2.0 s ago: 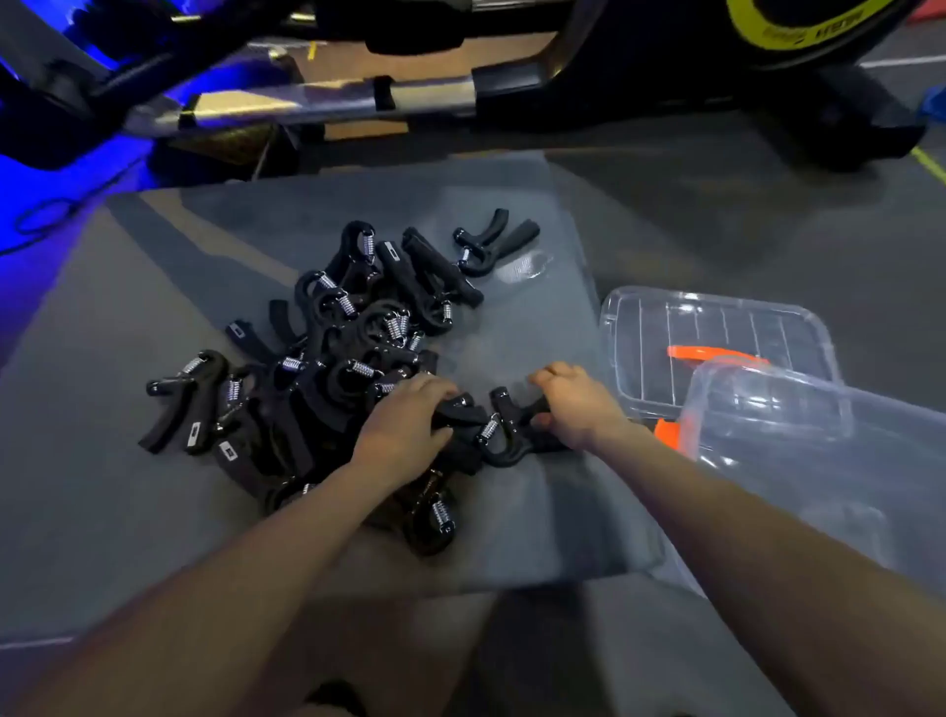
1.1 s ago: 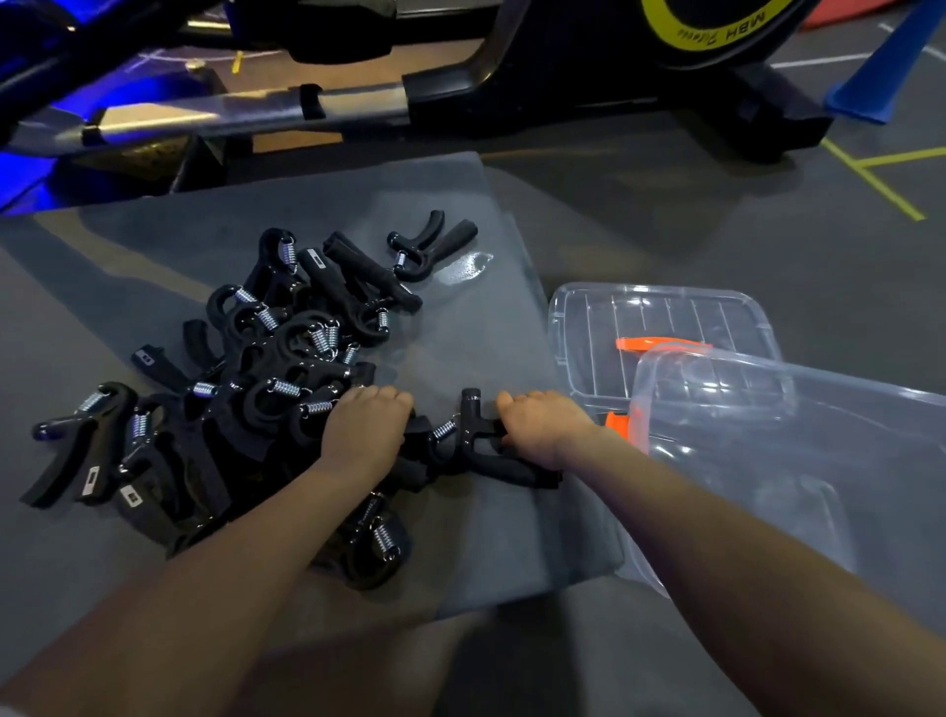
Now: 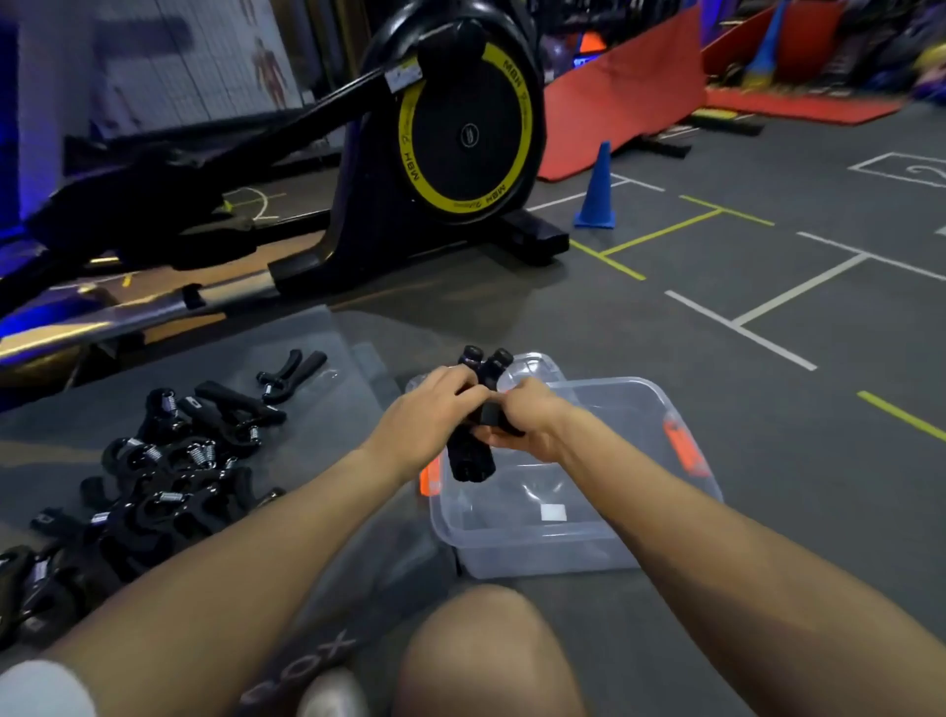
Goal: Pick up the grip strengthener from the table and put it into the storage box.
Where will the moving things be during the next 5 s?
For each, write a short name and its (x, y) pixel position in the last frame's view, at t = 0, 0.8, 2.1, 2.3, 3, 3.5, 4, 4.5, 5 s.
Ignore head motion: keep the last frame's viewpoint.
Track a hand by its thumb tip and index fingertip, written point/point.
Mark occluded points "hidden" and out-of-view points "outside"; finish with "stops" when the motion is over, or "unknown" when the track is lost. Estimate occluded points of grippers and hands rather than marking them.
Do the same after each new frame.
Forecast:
clear storage box with orange latches: (573, 473) (573, 473) (597, 487) (594, 480) (593, 479) (574, 458) stops
black grip strengthener: (488, 414) (508, 428) (473, 493) (468, 488) (468, 504) (473, 498) stops
black grip strengthener: (466, 417) (492, 425) (462, 495) (458, 491) (454, 504) stops
black grip strengthener: hidden hidden hidden hidden hidden hidden (211, 509) (196, 532) (191, 508)
black grip strengthener: hidden hidden hidden hidden hidden hidden (147, 527) (147, 527) (124, 526)
left hand: (470, 412)/(488, 390) (490, 434)/(509, 431) (441, 456)/(438, 438) (440, 457)/(432, 441) (438, 458)/(430, 442) (405, 434)/(396, 423) (175, 517)/(165, 496) (143, 557)/(123, 550) (154, 524)/(142, 550)
right hand: (483, 410)/(475, 406) (507, 444)/(501, 434) (466, 524)/(474, 523) (470, 509)/(471, 497) (470, 521)/(468, 519) (457, 447)/(458, 437) (248, 485)/(256, 480) (213, 533)/(220, 520) (212, 521)/(223, 507)

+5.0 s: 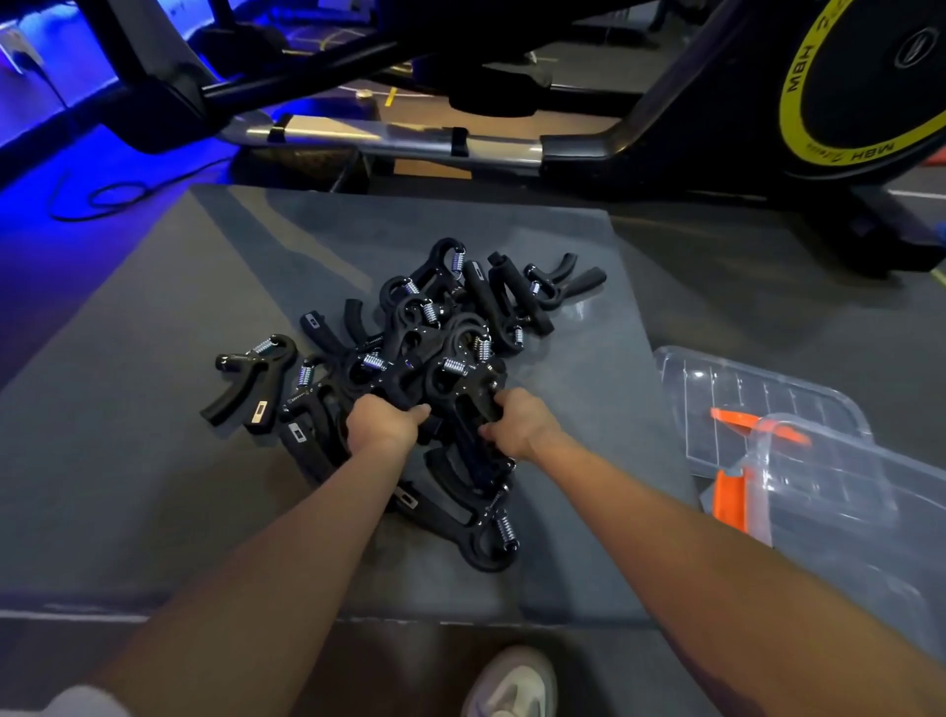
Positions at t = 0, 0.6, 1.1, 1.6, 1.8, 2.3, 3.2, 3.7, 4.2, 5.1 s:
black grip strengthener: (840, 608) (840, 608) (840, 608) (840, 608) (840, 608) (840, 608) (748, 592) (748, 597) (730, 582) (724, 578)
black grip strengthener: (769, 581) (769, 581) (769, 581) (769, 581) (769, 581) (769, 581) (715, 581) (715, 583) (711, 575) (709, 570)
black grip strengthener: (476, 407) (573, 400) (690, 437) (669, 446) (681, 449) outside (927, 612) (902, 604) (785, 585) (783, 590)
black grip strengthener: (414, 392) (506, 389) (623, 423) (635, 439) (652, 444) outside (907, 603) (882, 595) (771, 583) (768, 584)
left hand: (428, 398)/(402, 415) (519, 415)/(509, 401) (618, 445)/(613, 425) (619, 450)/(629, 451) (632, 443)/(643, 436) (851, 488)/(847, 472) (811, 587)/(816, 578) (795, 559)/(784, 563) (759, 529)/(743, 529) (793, 492)/(793, 499)
right hand: (482, 429)/(489, 414) (574, 406)/(579, 411) (677, 449)/(682, 448) (628, 445)/(647, 442) (638, 445)/(644, 433) (940, 538)/outside (873, 596)/(871, 592) (851, 587)/(853, 583) (757, 578)/(747, 580) (739, 566)/(748, 527)

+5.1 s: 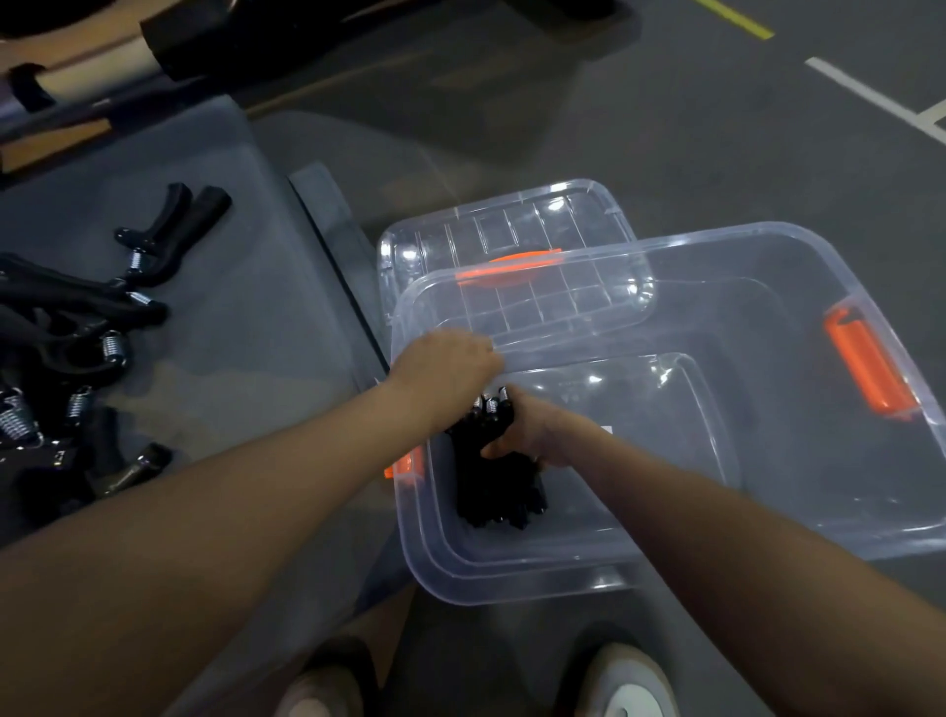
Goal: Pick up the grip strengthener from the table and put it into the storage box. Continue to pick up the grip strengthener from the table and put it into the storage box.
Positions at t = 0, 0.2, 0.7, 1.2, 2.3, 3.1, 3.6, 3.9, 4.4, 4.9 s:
clear storage box with orange latches: (665, 414) (666, 413) (664, 410) (665, 408) (668, 401) (619, 366) stops
black grip strengthener: (482, 470) (476, 459) (476, 457) (474, 456) (472, 434) (476, 445) stops
black grip strengthener: (464, 472) (459, 463) (459, 458) (460, 459) (457, 438) (458, 451) stops
black grip strengthener: (517, 461) (514, 458) (505, 448) (502, 439) (503, 424) (515, 438) stops
black grip strengthener: (500, 466) (494, 458) (488, 454) (487, 453) (486, 430) (495, 442) stops
black grip strengthener: (111, 466) (111, 466) (111, 466) (111, 466) (111, 466) (111, 466) (111, 466) (111, 466) (122, 504) (94, 508)
left hand: (470, 361)/(488, 361) (420, 347)/(456, 301) (403, 351)/(407, 269) (406, 354)/(406, 271) (406, 351)/(404, 270) (367, 327)/(375, 283) outside outside (14, 572)/outside (58, 559)/(85, 502)
right hand: (481, 456)/(501, 395) (466, 479)/(523, 407) (448, 505)/(530, 408) (482, 517)/(511, 416) (467, 471)/(518, 379) (468, 342)/(471, 315) (68, 446)/(111, 403) (27, 566)/(71, 502) (70, 535)/(141, 478) (88, 460)/(81, 475)

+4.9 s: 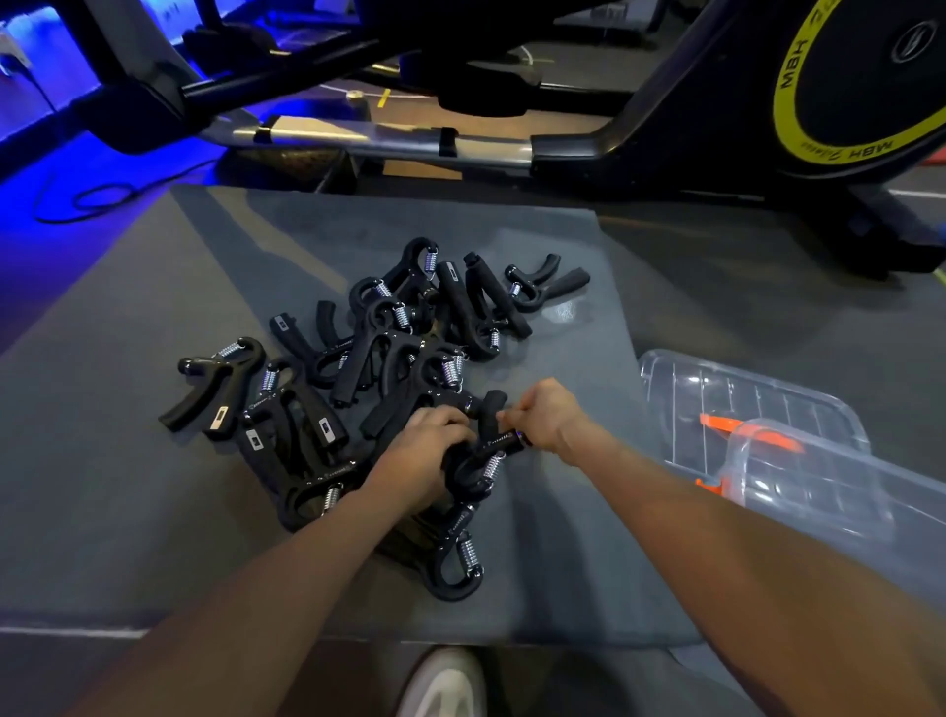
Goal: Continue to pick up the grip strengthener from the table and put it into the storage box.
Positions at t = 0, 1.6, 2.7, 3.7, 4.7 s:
clear storage box with orange latches: (843, 547) outside outside (935, 636) (935, 636)
black grip strengthener: (488, 448) (836, 586) (794, 595) hidden hidden
black grip strengthener: hidden (516, 453) (516, 453) (459, 430) (794, 387)
black grip strengthener: hidden (414, 397) (414, 397) (414, 397) (660, 379)
left hand: (451, 468)/(477, 439) (729, 488)/(716, 449) (736, 485)/(723, 439) (404, 420)/(376, 381) (698, 364)/(659, 371)
right hand: (501, 415)/(522, 428) (852, 608)/(856, 611) (788, 593)/(769, 572) (464, 438)/(473, 430) (716, 387)/(724, 385)

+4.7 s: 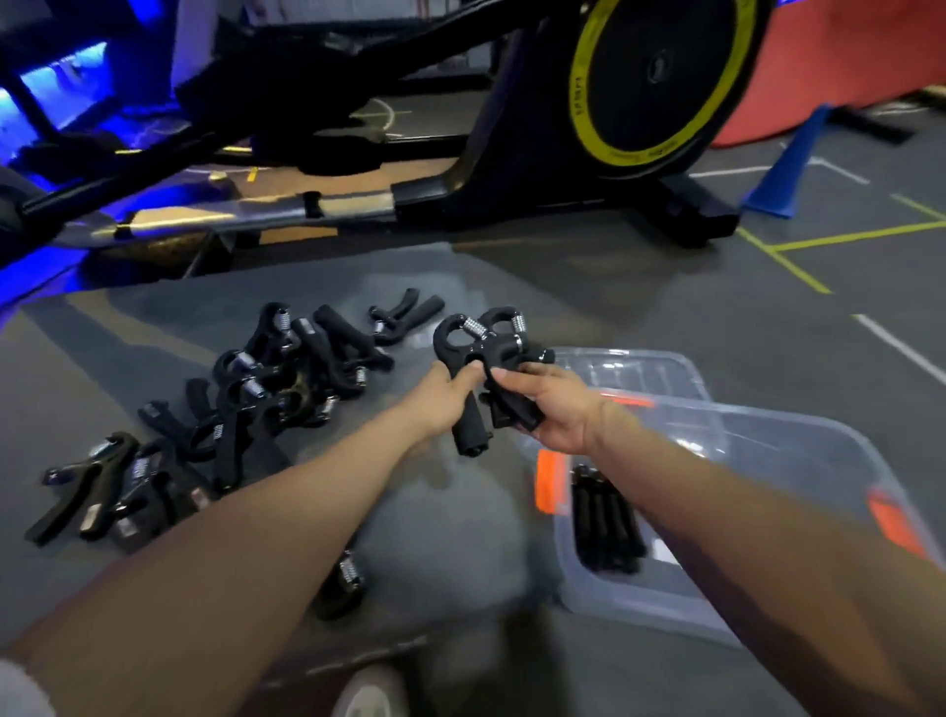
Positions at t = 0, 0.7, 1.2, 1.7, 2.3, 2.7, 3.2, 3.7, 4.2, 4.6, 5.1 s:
black grip strengthener: (510, 362) (733, 484) (702, 510) (684, 529) (671, 530) stops
black grip strengthener: (467, 377) (692, 479) (666, 511) (665, 523) (655, 526) (657, 536) stops
black grip strengthener: (337, 581) (337, 581) (337, 581) (337, 581) (337, 581) (337, 581) (337, 581) (300, 571) (335, 540) (343, 522) (355, 471)
black grip strengthener: (175, 543) (175, 543) (175, 543) (175, 543) (175, 543) (175, 543) (175, 543) (195, 537) (205, 537) (203, 537) (334, 464)
left hand: (478, 359)/(466, 370) (711, 474)/(707, 485) (675, 515)/(666, 510) (650, 516)/(652, 508) (637, 519)/(637, 472) (627, 467)/(620, 434) (342, 486)/(326, 452) (197, 581)/(191, 545) (196, 557)/(144, 556) (174, 572)/(179, 569) (308, 488)/(312, 474)
right hand: (490, 374)/(490, 371) (704, 489)/(709, 480) (701, 535)/(692, 533) (678, 531)/(673, 520) (663, 541)/(650, 513) (646, 463)/(650, 439) (385, 443)/(402, 421) (273, 578)/(307, 527) (296, 560)/(341, 506) (318, 504)/(349, 487) (357, 455)/(371, 456)

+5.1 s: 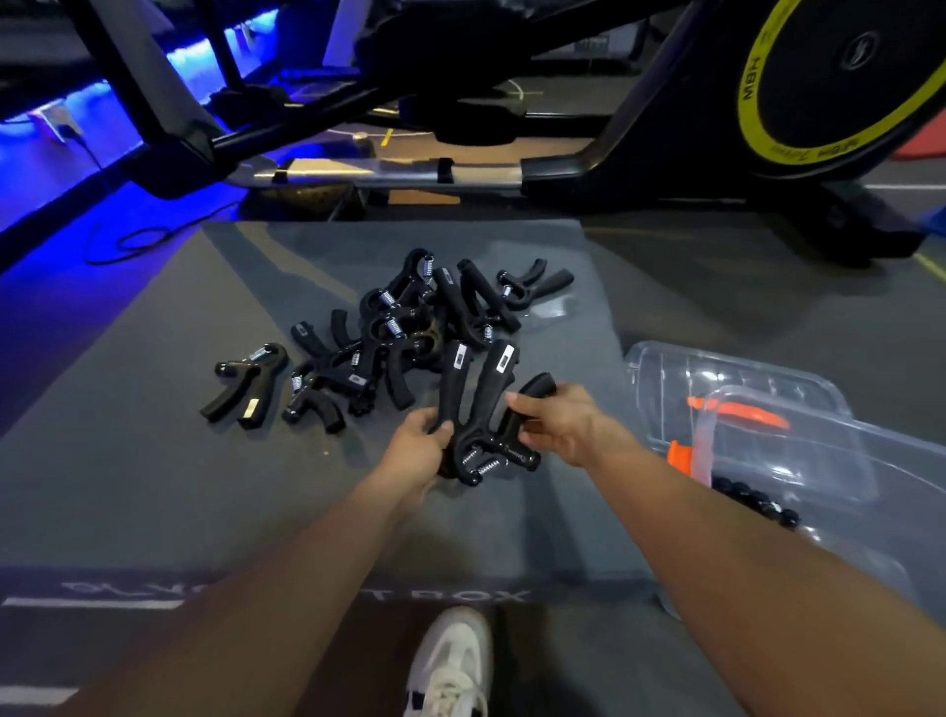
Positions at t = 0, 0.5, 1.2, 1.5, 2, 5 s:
clear storage box with orange latches: (828, 517) (828, 517) (828, 517) (828, 517) (828, 517) outside
black grip strengthener: (500, 414) (527, 416) (623, 384) (719, 394) (852, 430) (852, 568)
black grip strengthener: (455, 411) (514, 412) (606, 385) (694, 397) (824, 426) (842, 563)
left hand: (449, 422)/(453, 410) (522, 428)/(520, 424) (571, 316)/(583, 345) (691, 328)/(668, 324) (822, 356)/(791, 352) (722, 446)/(717, 422)
right hand: (501, 400)/(517, 403) (563, 387)/(568, 393) (617, 423)/(618, 416) (691, 427)/(693, 427) (812, 445)/(819, 427) (820, 605)/(827, 589)

